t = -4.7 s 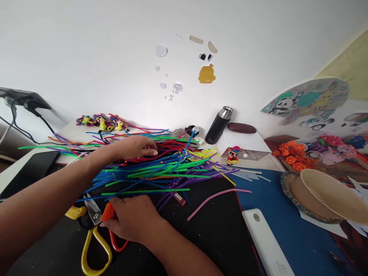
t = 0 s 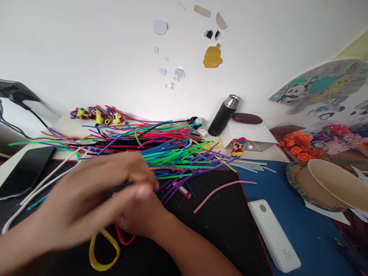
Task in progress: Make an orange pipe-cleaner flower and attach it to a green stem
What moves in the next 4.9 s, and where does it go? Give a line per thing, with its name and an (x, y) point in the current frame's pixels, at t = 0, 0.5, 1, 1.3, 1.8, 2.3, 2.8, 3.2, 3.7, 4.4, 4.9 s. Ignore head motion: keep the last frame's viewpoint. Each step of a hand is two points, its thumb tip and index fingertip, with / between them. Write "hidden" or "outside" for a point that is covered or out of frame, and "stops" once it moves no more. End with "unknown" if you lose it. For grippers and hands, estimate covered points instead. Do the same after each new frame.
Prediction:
folded orange pipe-cleaner piece: hidden (112, 208) (112, 207) (113, 207) (113, 208) (113, 208) (113, 207) (113, 208) (113, 205) (153, 161) (143, 170)
left hand: (134, 177)/(144, 173) (149, 155)/(149, 154) (145, 138)/(145, 140) (140, 142)/(140, 143) (130, 142)/(128, 145) (131, 147)/(126, 148) (142, 154)/(142, 152) (147, 150)/(147, 151) (146, 146)/(145, 143) (140, 165)/(142, 169) (142, 175)/(139, 185)
right hand: (104, 219)/(117, 200) (100, 222)/(116, 199) (98, 223)/(118, 200) (100, 221)/(118, 202) (101, 222)/(116, 200) (102, 221)/(117, 201) (102, 221)/(116, 201) (101, 222)/(117, 202) (102, 219)/(115, 193) (145, 168)/(150, 152) (138, 178)/(139, 159)

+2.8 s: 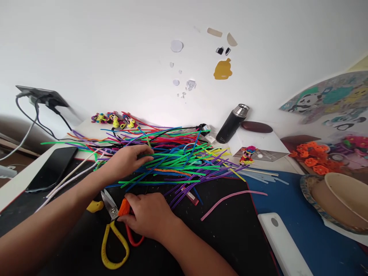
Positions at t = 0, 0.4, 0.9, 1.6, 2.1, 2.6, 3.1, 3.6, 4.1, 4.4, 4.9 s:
folded orange pipe-cleaner piece: (124, 207) (124, 208) (125, 205) (163, 165) (154, 173) (153, 169) (155, 177) (154, 175) (156, 176) (158, 179) (156, 181)
left hand: (153, 157)/(152, 156) (157, 154)/(157, 155) (157, 150)/(156, 147) (152, 168)/(153, 172) (155, 178)/(150, 187) (154, 172)/(151, 183) (159, 182)/(159, 177) (159, 179)/(153, 177) (162, 181)/(155, 177) (156, 178)/(155, 177) (158, 177)/(155, 177)
right hand: (114, 220)/(127, 202) (113, 221)/(127, 202) (115, 217)/(126, 193) (156, 171)/(161, 156) (149, 180)/(151, 162) (151, 174)/(153, 162) (157, 168)/(159, 172) (157, 167)/(158, 172) (159, 166)/(162, 174) (158, 167)/(163, 175) (155, 168)/(161, 176)

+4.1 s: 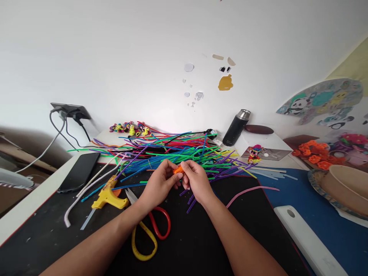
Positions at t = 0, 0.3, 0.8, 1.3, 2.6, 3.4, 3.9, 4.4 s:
left hand: (186, 172)/(177, 172) (182, 168)/(178, 171) (183, 168)/(177, 172) (181, 169)/(174, 168) (184, 172)/(174, 171) (170, 161)/(168, 164) (158, 166)/(162, 164) (158, 170)/(164, 170)

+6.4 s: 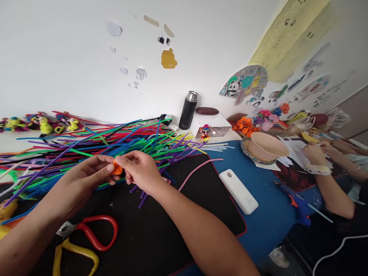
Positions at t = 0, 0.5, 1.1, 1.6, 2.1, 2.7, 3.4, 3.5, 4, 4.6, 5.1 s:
folded orange pipe-cleaner piece: (117, 169) (110, 161) (106, 162) (108, 163) (108, 164) (108, 163) (105, 166) (105, 167) (105, 169) (105, 168) (88, 158)
pink pipe cleaner: (198, 167) (198, 167) (198, 167) (195, 170) (200, 179) (169, 191) (161, 196) (162, 196) (163, 197) (164, 198) (143, 176)
left hand: (118, 166)/(117, 165) (113, 162)/(109, 157) (103, 160)/(110, 155) (104, 162)/(112, 157) (104, 162)/(113, 157) (106, 163)/(116, 155) (105, 165)/(115, 162) (105, 164)/(114, 162) (108, 163)/(111, 164) (109, 162)/(112, 164) (91, 152)/(94, 153)
right hand: (110, 156)/(120, 163) (123, 144)/(126, 154) (164, 162)/(168, 166) (183, 191)/(179, 187) (179, 187)/(177, 191) (142, 191)/(143, 194) (122, 175)/(123, 175) (123, 176)/(123, 176) (124, 177)/(126, 178) (129, 178)/(130, 182) (143, 181)/(141, 184)

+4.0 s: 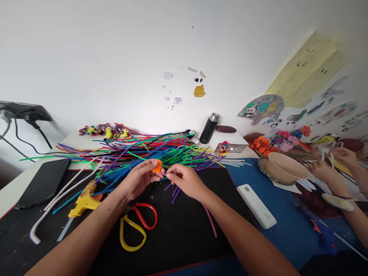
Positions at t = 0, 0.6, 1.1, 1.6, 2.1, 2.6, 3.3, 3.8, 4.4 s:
folded orange pipe-cleaner piece: (157, 167) (156, 166) (145, 159) (141, 157) (151, 163) (152, 165) (152, 165) (155, 167) (156, 168)
pink pipe cleaner: (195, 194) (195, 195) (179, 177) (180, 184) (188, 184) (189, 183) (196, 186) (202, 185) (198, 189)
left hand: (160, 163)/(160, 165) (160, 163)/(160, 164) (146, 155)/(149, 155) (142, 155)/(146, 154) (155, 160)/(156, 160) (157, 162)/(156, 165) (157, 162)/(156, 164) (161, 164)/(158, 166) (162, 165)/(160, 167)
right hand: (167, 175)/(167, 176) (168, 177)/(169, 180) (178, 181)/(175, 183) (187, 192)/(185, 197) (199, 192)/(197, 195) (207, 188)/(206, 191) (219, 181)/(219, 183) (214, 179)/(210, 174) (197, 190)/(195, 187)

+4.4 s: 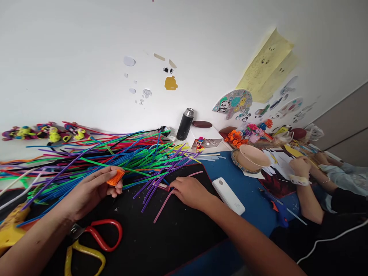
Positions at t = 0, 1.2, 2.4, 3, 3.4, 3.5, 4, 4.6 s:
folded orange pipe-cleaner piece: (116, 177) (131, 195) (125, 184) (119, 176) (118, 175) (118, 175) (118, 172) (123, 175)
purple pipe cleaner: hidden hidden hidden (152, 173) (152, 177) (150, 177) (129, 176) (139, 175)
left hand: (122, 173)/(123, 174) (138, 187)/(138, 192) (130, 176)/(135, 181) (121, 168)/(125, 172) (122, 168)/(123, 172) (122, 169)/(124, 172) (120, 170)/(123, 165) (122, 168)/(130, 167)
right hand: (172, 191)/(171, 189) (164, 177)/(162, 175) (157, 161)/(156, 163) (153, 173)/(153, 172) (152, 167)/(150, 168) (149, 167)/(148, 169) (128, 175)/(140, 181) (128, 176)/(136, 181)

